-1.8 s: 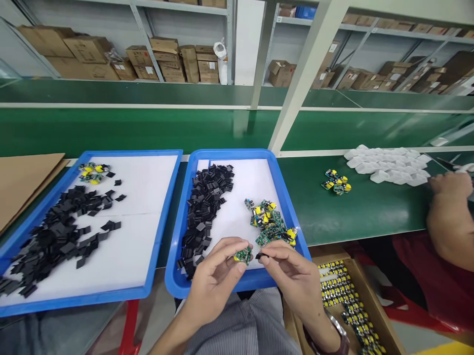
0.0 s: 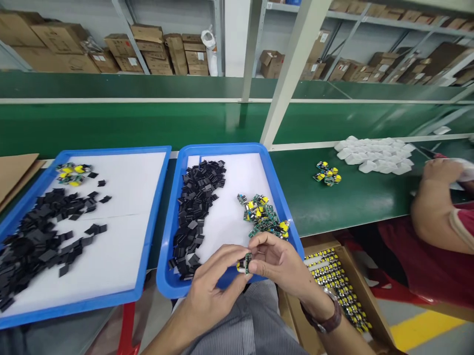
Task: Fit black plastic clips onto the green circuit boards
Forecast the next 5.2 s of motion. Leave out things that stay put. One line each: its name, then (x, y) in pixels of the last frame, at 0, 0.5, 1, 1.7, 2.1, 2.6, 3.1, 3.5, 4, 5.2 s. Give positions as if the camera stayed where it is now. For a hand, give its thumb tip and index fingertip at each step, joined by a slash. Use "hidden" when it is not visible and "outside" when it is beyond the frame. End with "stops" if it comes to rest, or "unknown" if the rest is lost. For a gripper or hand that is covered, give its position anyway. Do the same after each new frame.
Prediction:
green circuit board with yellow transformer: (244, 264) (310, 196) hidden hidden hidden hidden hidden hidden hidden hidden
green circuit board with yellow transformer: hidden (258, 236) (252, 245) (246, 246) (225, 242) (239, 252) (235, 248) (238, 250) (238, 252) (240, 256)
black plastic clip: hidden hidden hidden (227, 172) (227, 218) (247, 235) (257, 251) (249, 252) (244, 252) (245, 256)
left hand: (244, 274)/(253, 254) (243, 244)/(248, 225) (244, 247)/(252, 245) (241, 251)/(251, 240) (227, 244)/(231, 219) (238, 253)/(242, 227) (239, 254)/(236, 234) (237, 256)/(239, 238) (238, 259)/(240, 244) (238, 263)/(242, 247)
right hand: (247, 274)/(249, 252) (315, 189)/(310, 186) (249, 176)/(245, 169) (225, 172)/(225, 170) (235, 222)/(227, 219) (251, 237)/(247, 237) (261, 251)/(257, 253) (253, 253)/(249, 252) (248, 253)/(244, 254) (248, 254)/(248, 258)

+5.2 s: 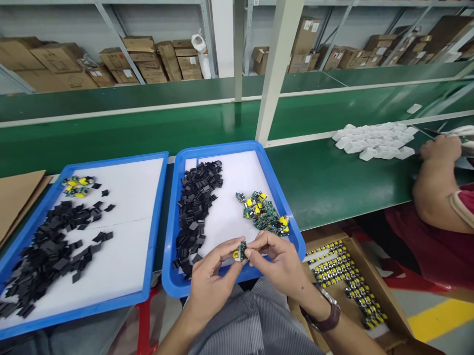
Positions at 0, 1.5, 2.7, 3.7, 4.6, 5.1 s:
green circuit board with yellow transformer: (240, 252) (246, 261) (242, 263) (242, 263) (244, 263) (244, 274)
black plastic clip: (245, 252) (251, 260) (249, 259) (246, 261) (252, 260) (252, 268)
left hand: (240, 260)/(242, 244) (249, 269)/(255, 249) (244, 269)/(247, 250) (240, 267)/(247, 255) (246, 271)/(249, 249) (247, 278)/(252, 258)
right hand: (248, 251)/(249, 254) (255, 267)/(255, 253) (251, 258)/(252, 257) (249, 263)/(245, 263) (251, 262)/(250, 258) (251, 270)/(257, 270)

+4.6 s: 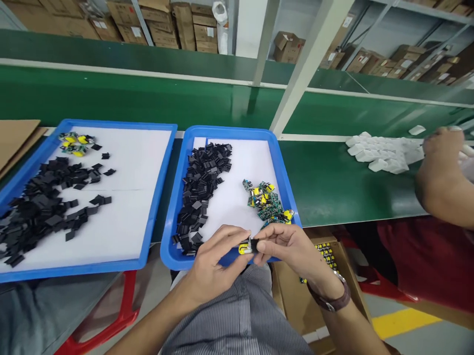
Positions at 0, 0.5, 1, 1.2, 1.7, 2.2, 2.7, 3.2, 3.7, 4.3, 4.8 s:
green circuit board with yellow transformer: (245, 247) (245, 257) (244, 251) (243, 254) (241, 245) (242, 251) (244, 248) (236, 236) (237, 239) (243, 247) (241, 251)
black plastic clip: (254, 245) (252, 253) (253, 247) (253, 245) (253, 241) (251, 247) (253, 244) (251, 236) (246, 236) (249, 243) (248, 248)
left hand: (245, 254)/(254, 234) (245, 261)/(257, 242) (244, 256)/(254, 238) (243, 258)/(255, 242) (242, 252)/(248, 231) (249, 258)/(252, 237) (248, 253)/(256, 235) (239, 245)/(242, 225) (238, 247)/(244, 229) (246, 252)/(249, 233) (244, 254)/(251, 243)
right hand: (254, 247)/(252, 243) (252, 254)/(257, 255) (253, 247)/(254, 245) (251, 247)/(253, 247) (254, 244)/(257, 243) (249, 247)/(256, 250) (252, 246)/(255, 248) (254, 238)/(257, 240) (247, 237)/(253, 241) (250, 243)/(256, 245) (249, 252)/(254, 253)

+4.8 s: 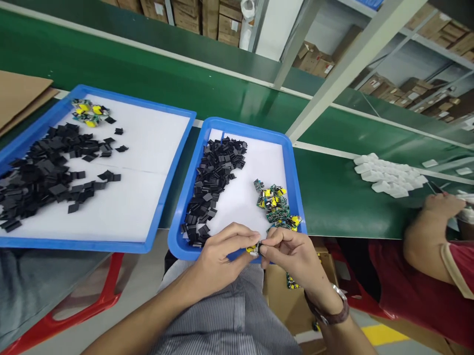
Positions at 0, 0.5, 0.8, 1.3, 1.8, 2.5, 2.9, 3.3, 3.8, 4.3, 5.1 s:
green circuit board with yellow transformer: (253, 248) (254, 243) (256, 246) (255, 243) (255, 248) (255, 252) (252, 244) (248, 237) (243, 229) (245, 239) (249, 240)
black plastic clip: (260, 247) (261, 244) (261, 247) (264, 244) (263, 248) (262, 248) (260, 243) (256, 239) (275, 245) (255, 239) (257, 240)
left hand: (254, 252)/(266, 241) (251, 250)/(265, 235) (251, 250)/(268, 240) (252, 248)/(268, 234) (254, 254)/(267, 238) (256, 256)/(269, 236) (253, 252)/(267, 236) (247, 245)/(254, 227) (243, 240)/(248, 222) (244, 247)/(245, 229) (247, 256)/(251, 231)
right hand: (261, 250)/(265, 252) (264, 246)/(262, 247) (261, 245)/(260, 250) (269, 245)/(267, 242) (265, 245)/(265, 250) (263, 246)/(265, 250) (262, 245)/(263, 244) (265, 252)/(268, 244) (276, 247)/(280, 246) (256, 247)/(258, 246) (259, 247)/(258, 248)

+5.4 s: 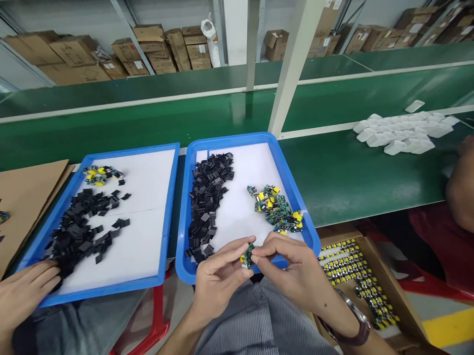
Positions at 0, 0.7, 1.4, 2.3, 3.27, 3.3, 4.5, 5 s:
green circuit board with yellow transformer: (247, 256) (250, 252) (273, 264) (266, 267) (347, 175) (346, 178) stops
black plastic clip: (252, 254) (253, 250) (261, 263) (247, 266) hidden hidden hidden hidden
green circuit board with yellow transformer: hidden hidden hidden hidden (279, 231) (278, 231) (260, 248) (261, 248)
left hand: (251, 272)/(249, 247) (253, 267)/(252, 245) (253, 275)/(260, 252) (255, 284)/(254, 258) (273, 239)/(277, 223) (272, 239)/(277, 224) (260, 256)/(265, 237) (258, 256)/(265, 239)
right hand: (257, 257)/(253, 264) (258, 254)/(254, 263) (261, 262)/(262, 260) (250, 270)/(249, 253) (335, 167)/(331, 164) (329, 171)/(325, 167) (228, 178)/(230, 178) (229, 177)/(229, 173)

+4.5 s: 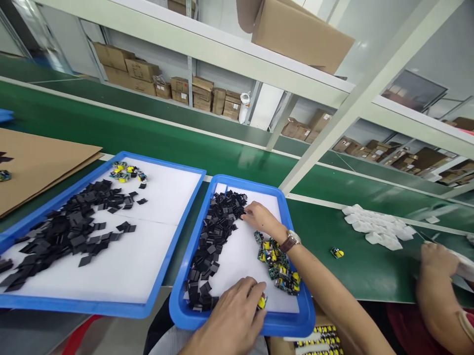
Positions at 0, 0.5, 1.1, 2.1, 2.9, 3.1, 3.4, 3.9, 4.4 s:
green circuit board with yellow transformer: (261, 301) (261, 301) (257, 302) (264, 296) (270, 284) (264, 286) (267, 295) stops
black plastic clip: hidden (244, 212) (246, 211) (294, 289) (286, 292) (281, 295) (272, 295) stops
left hand: (260, 311)/(269, 288) (257, 310)/(268, 292) (251, 293)/(256, 271) (271, 303)/(274, 287) (268, 293)/(268, 274) (267, 300)/(264, 281) (270, 306)/(272, 288) (265, 307)/(274, 294) (263, 305)/(275, 292)
right hand: (243, 216)/(244, 216) (241, 214)/(242, 210) (245, 212)/(245, 217) (295, 294)/(297, 288) (288, 297)/(289, 286) (283, 298)/(282, 290) (275, 299)/(273, 297) (275, 298)/(273, 299) (274, 297)/(272, 295)

